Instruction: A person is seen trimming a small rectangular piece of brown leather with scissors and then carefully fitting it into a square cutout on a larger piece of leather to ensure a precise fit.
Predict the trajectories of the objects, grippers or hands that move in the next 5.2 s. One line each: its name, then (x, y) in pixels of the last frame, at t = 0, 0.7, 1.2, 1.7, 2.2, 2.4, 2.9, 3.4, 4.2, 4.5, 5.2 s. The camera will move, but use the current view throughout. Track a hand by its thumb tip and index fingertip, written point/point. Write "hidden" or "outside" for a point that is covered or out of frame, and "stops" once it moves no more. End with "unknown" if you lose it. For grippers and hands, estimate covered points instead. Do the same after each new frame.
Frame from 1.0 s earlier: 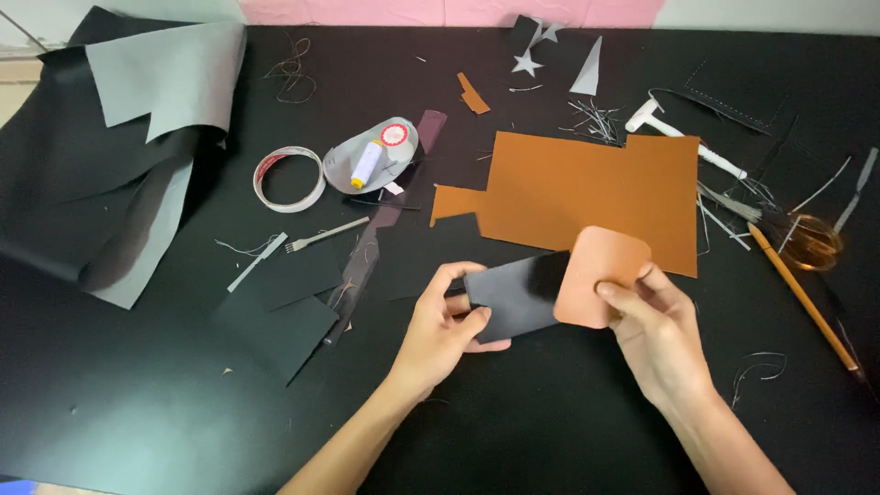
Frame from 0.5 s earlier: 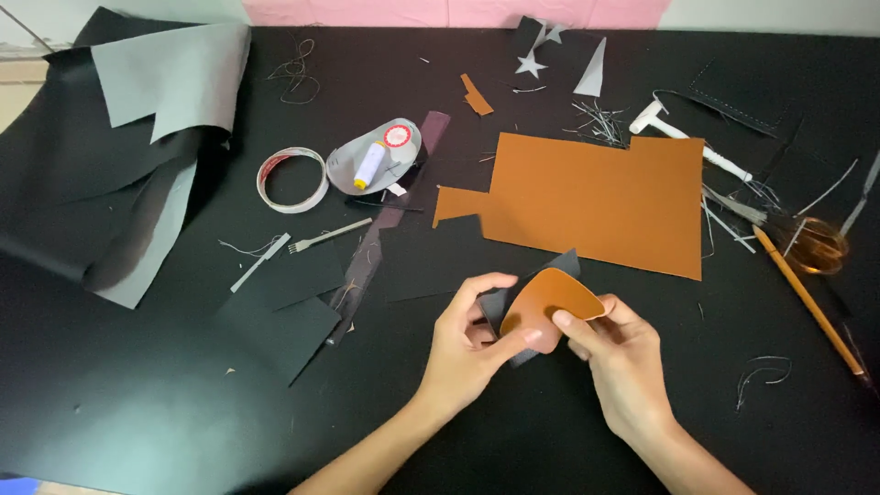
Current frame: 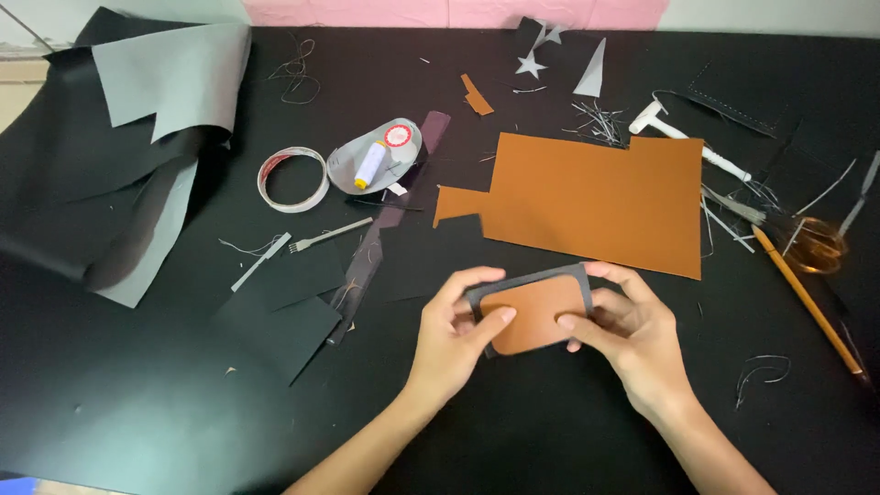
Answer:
small rounded brown leather rectangle: (533, 313) (532, 307) (535, 304) (535, 304) (535, 306) (535, 306) (535, 308) (535, 308) (536, 343) stops
black leather rectangle: (531, 309) (531, 308) (535, 304) (535, 303) (535, 304) (535, 304) (535, 306) (536, 307) (536, 339) stops
left hand: (509, 312)/(504, 276) (501, 304)/(500, 304) (499, 302)/(501, 295) (490, 298)/(489, 286) (488, 300)/(488, 288) (490, 299)/(488, 289) (490, 300)/(490, 291) (494, 300)/(492, 291) (496, 335)/(481, 302) (479, 351)/(481, 337) (489, 359)/(488, 333)
right hand: (563, 323)/(582, 273) (566, 311)/(560, 304) (568, 308)/(569, 313) (580, 299)/(577, 291) (579, 299)/(579, 288) (581, 301)/(579, 290) (581, 302)/(578, 292) (581, 302)/(578, 294) (579, 342)/(587, 293) (585, 374)/(587, 333) (582, 373)/(577, 342)

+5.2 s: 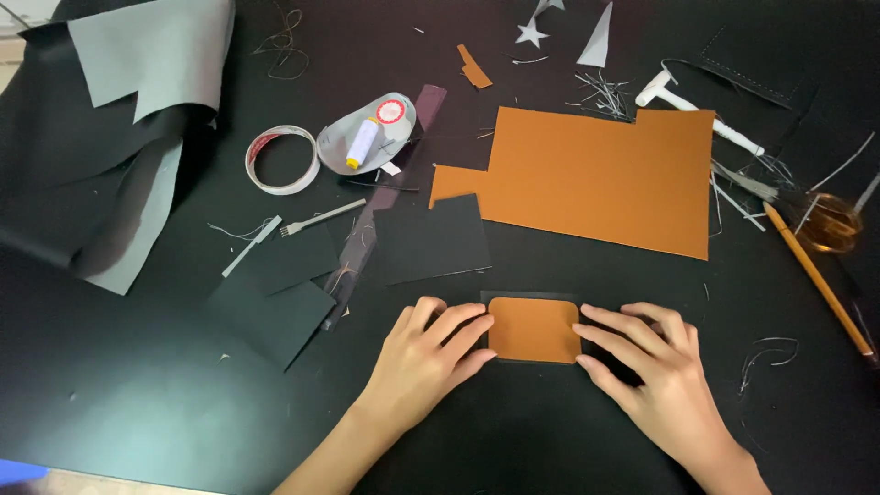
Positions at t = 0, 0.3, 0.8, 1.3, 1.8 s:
right hand: (584, 361)/(579, 329) (583, 356)/(579, 325) (585, 353)/(582, 317) (586, 350)/(581, 310) (587, 351)/(578, 308)

